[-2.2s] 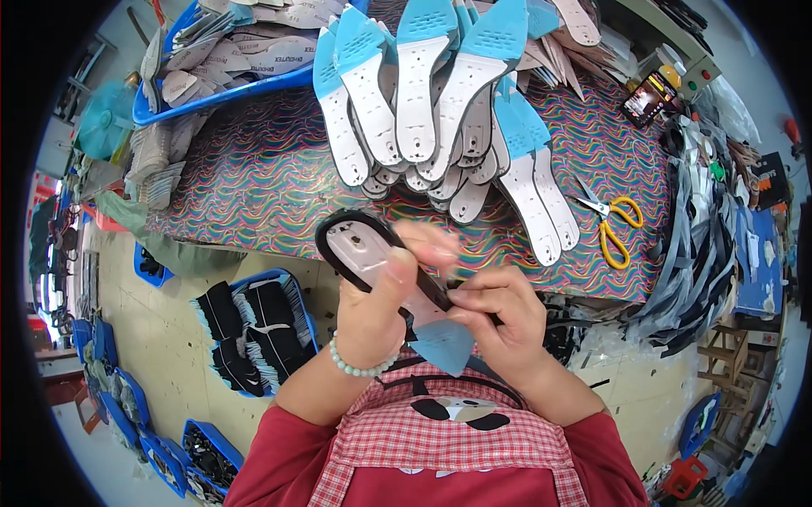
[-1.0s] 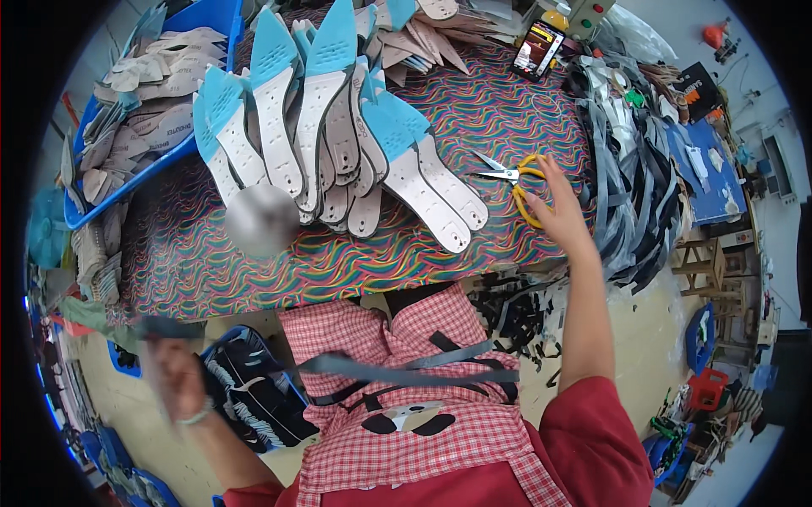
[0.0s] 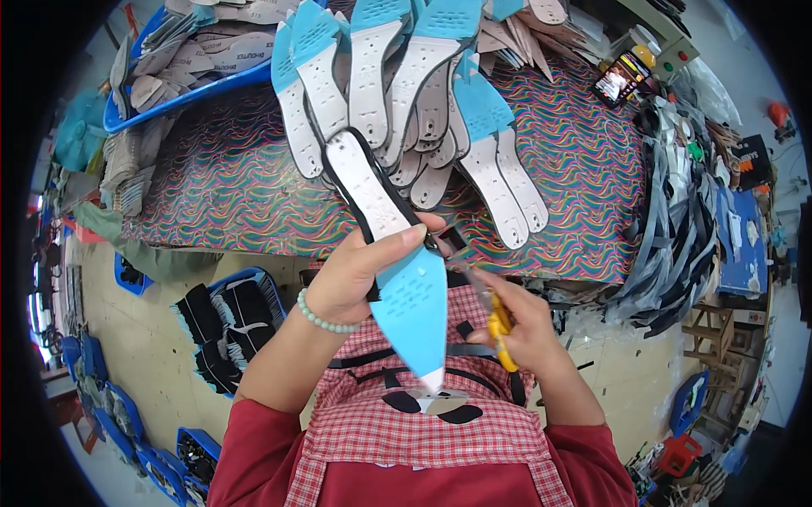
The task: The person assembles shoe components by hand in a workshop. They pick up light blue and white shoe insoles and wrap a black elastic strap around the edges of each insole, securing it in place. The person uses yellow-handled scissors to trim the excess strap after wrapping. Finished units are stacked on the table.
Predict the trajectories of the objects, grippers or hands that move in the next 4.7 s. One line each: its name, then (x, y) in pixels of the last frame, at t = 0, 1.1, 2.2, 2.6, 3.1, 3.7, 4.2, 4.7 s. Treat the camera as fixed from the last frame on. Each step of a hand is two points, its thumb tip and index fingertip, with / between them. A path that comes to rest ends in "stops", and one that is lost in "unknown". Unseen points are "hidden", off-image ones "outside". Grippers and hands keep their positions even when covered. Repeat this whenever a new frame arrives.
blue and white insole: (392, 247) (223, 182) (216, 201) stops
blue and white insole: (369, 63) (369, 63) (369, 63) (369, 63) (369, 63) (218, 132) (403, 255) (383, 248)
yellow-handled scissors: (495, 317) (595, 220) stops
black elastic strap: (450, 243) (428, 268) (533, 266) (534, 264) (427, 356) (430, 307) (371, 322) (428, 274)
left hand: (419, 230)/(437, 222) (231, 275)/(240, 252) (400, 327)/(404, 306) (282, 326)/(286, 318) (356, 120)/(327, 84) (159, 116)/(287, 75) (404, 264)/(408, 228) (392, 253)/(397, 241)
right hand: (469, 334)/(492, 263) (444, 236)/(447, 211) (751, 161)/(748, 165) (766, 210)/(765, 208) (410, 269)/(377, 250) (495, 163)/(463, 175) (443, 272)/(434, 253) (431, 245)/(437, 235)

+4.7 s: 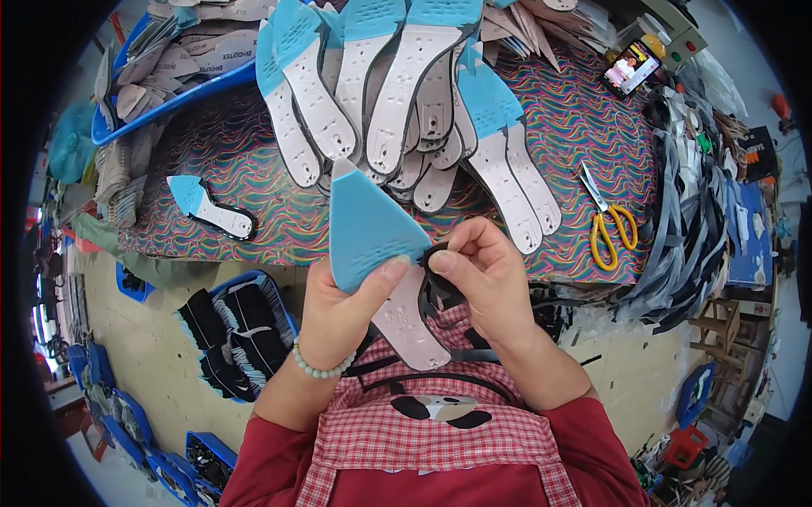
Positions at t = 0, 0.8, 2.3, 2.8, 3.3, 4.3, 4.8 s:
blue and white insole: (387, 264) (350, 277) (275, 263) (395, 323) (376, 324) (340, 311) (366, 297)
black elastic strap: (438, 289) (424, 303) (388, 327) (441, 319) (440, 335) (428, 293) (436, 322)
left hand: (397, 267)/(402, 253) (362, 274)/(412, 231) (265, 215)/(294, 231) (416, 321)/(415, 286) (420, 312)/(430, 255) (395, 283)/(411, 269) (386, 309)/(392, 294)
right hand: (440, 258)/(446, 245) (425, 323)/(427, 313) (407, 313)/(420, 267) (461, 329)/(459, 283) (460, 300)/(457, 285) (441, 299)/(431, 291) (445, 333)/(439, 309)

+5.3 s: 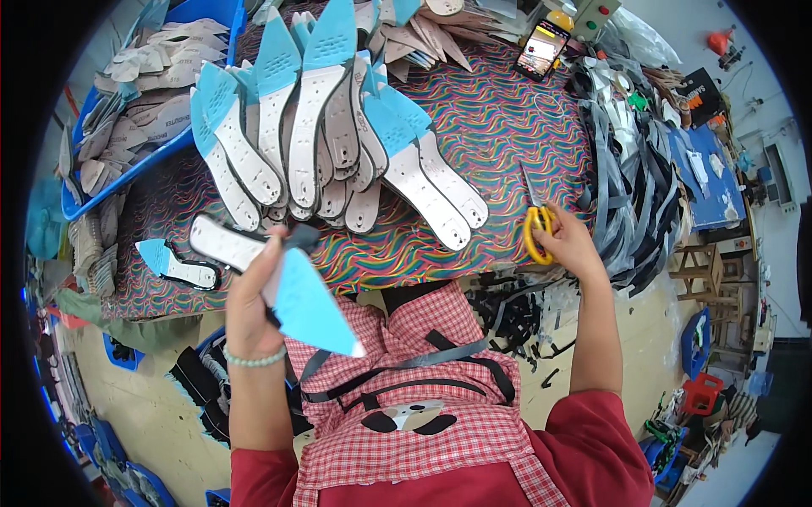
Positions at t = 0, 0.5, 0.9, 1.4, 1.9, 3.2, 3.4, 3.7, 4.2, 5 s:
blue and white insole: (279, 279) (310, 274) (299, 252) (306, 331) (161, 256) stops
blue and white insole: (313, 101) (313, 101) (313, 101) (313, 101) (313, 101) (322, 86) (225, 114) (232, 243) (315, 283) (323, 286)
yellow-handled scissors: (537, 222) (421, 312) (523, 208) (536, 195) stops
black elastic strap: (304, 238) (355, 253) (403, 274) (403, 274) (392, 287) (359, 314) (359, 314) (371, 338) (388, 313) (385, 307)
left hand: (267, 245)/(278, 228) (322, 235)/(347, 229) (340, 230)/(357, 236) (208, 294)/(250, 225) (214, 309)/(200, 268) (310, 126)/(302, 91) (228, 118)/(263, 86) (257, 283)/(281, 231) (330, 290)/(330, 268) (326, 285)/(337, 263)
right hand: (540, 231)/(549, 203) (402, 340)/(394, 264) (521, 224)/(540, 191) (362, 334)/(365, 337) (430, 266)/(431, 232) (321, 252)/(307, 243) (330, 250)/(317, 243) (381, 303)/(366, 298) (364, 279)/(363, 262) (359, 281)/(359, 266)

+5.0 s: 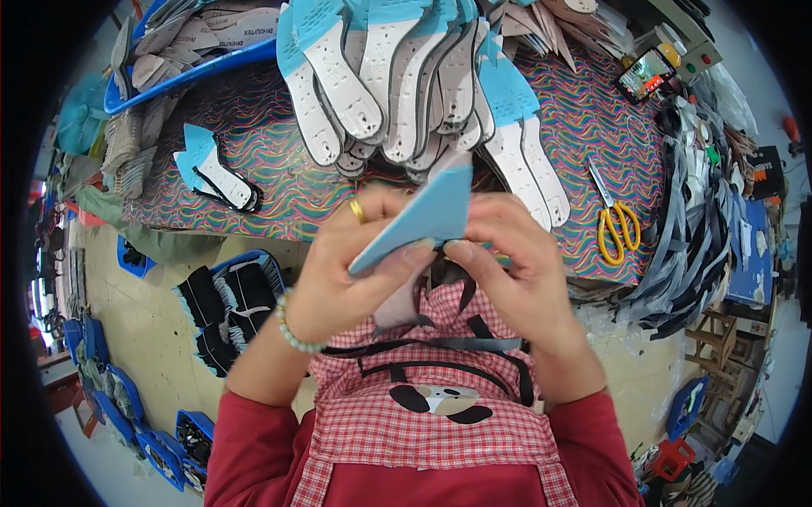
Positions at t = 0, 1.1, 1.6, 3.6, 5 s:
blue and white insole: (412, 241) (443, 188) (454, 183) (536, 288) (398, 254)
black elastic strap: (457, 281) (485, 211) (474, 206) (534, 264) (457, 261)
left hand: (416, 240)/(433, 219) (461, 193)/(451, 153) (456, 220)/(449, 188) (471, 321)/(488, 277) (435, 248)/(449, 233)
right hand: (452, 247)/(454, 229) (455, 262)/(473, 257) (473, 215)/(478, 207) (546, 298)/(546, 209) (468, 276)/(465, 266)

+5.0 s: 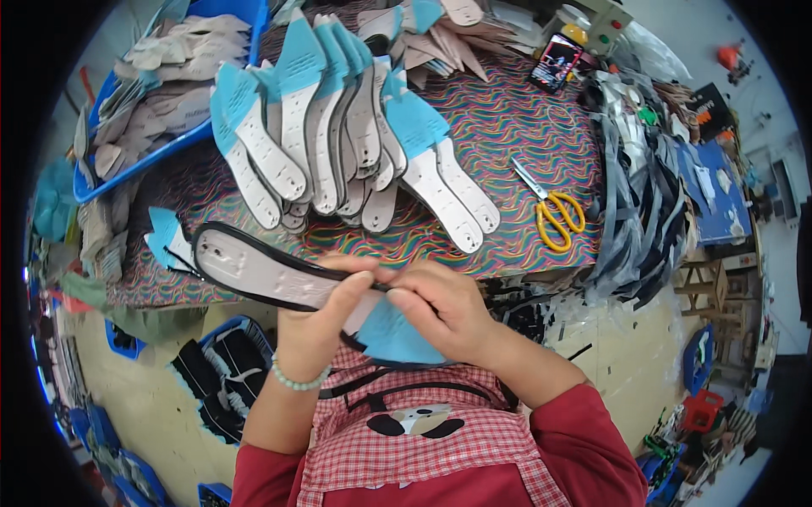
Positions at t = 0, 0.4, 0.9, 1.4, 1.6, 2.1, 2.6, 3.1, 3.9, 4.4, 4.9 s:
blue and white insole: (324, 294) (286, 321) (298, 290) (296, 230) (328, 234) (340, 228) (348, 264) (345, 418) (188, 240) stops
blue and white insole: (258, 137) (258, 137) (258, 137) (258, 137) (258, 137) (258, 137) (258, 137) (258, 137) (244, 138) (136, 189) (373, 250)
yellow-handled scissors: (551, 205) (551, 205) (551, 205) (550, 217) (476, 304) (445, 282) (549, 206) stops
black elastic strap: (387, 289) (372, 297) (436, 335) (357, 208) (382, 219) (385, 209) (430, 201) (430, 201) (409, 299) (345, 236) (410, 290)
left hand: (360, 282)/(368, 267) (352, 297)/(357, 281) (335, 308)/(338, 287) (310, 202)/(323, 190) (342, 212)/(355, 202) (356, 206)/(371, 200) (399, 260)/(408, 236) (348, 450)/(389, 411) (257, 139)/(216, 122) (143, 179)/(161, 147) (376, 280)/(376, 248)
right hand: (397, 299)/(395, 291) (382, 313)/(381, 300) (451, 283)/(434, 263) (546, 234)/(556, 206) (462, 322)/(470, 256) (441, 299)/(453, 242) (423, 277)/(429, 273) (369, 355)/(361, 355) (379, 244)/(352, 237) (305, 141)/(290, 132) (416, 286)/(404, 280)

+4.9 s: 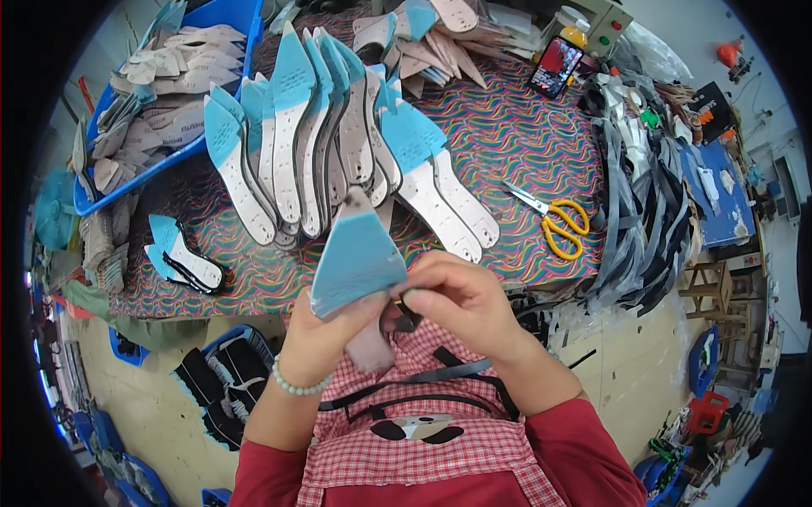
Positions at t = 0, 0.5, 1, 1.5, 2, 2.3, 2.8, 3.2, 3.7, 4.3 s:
blue and white insole: (362, 279) (313, 289) (351, 296) (328, 302) (373, 235) (368, 228) (376, 241) (282, 265) (278, 275) (423, 300)
black elastic strap: (406, 311) (390, 311) (384, 314) (353, 348) (392, 293) (372, 296) (381, 298) (381, 290) (370, 299) (415, 308)
left hand: (371, 302)/(372, 267) (348, 293)/(349, 274) (359, 304)/(368, 279) (288, 330)/(328, 287) (338, 245)/(332, 208) (365, 275)/(341, 233) (346, 284)/(366, 269) (293, 248)/(321, 260) (251, 252)/(286, 248) (385, 327)/(371, 303)
right hand: (411, 308)/(399, 302) (383, 292)/(385, 277) (388, 312)/(385, 296) (370, 351)/(368, 334) (382, 309)/(397, 296) (390, 304)/(401, 283) (379, 284)/(378, 245) (401, 299)/(398, 256) (377, 330)/(382, 303) (429, 329)/(424, 297)

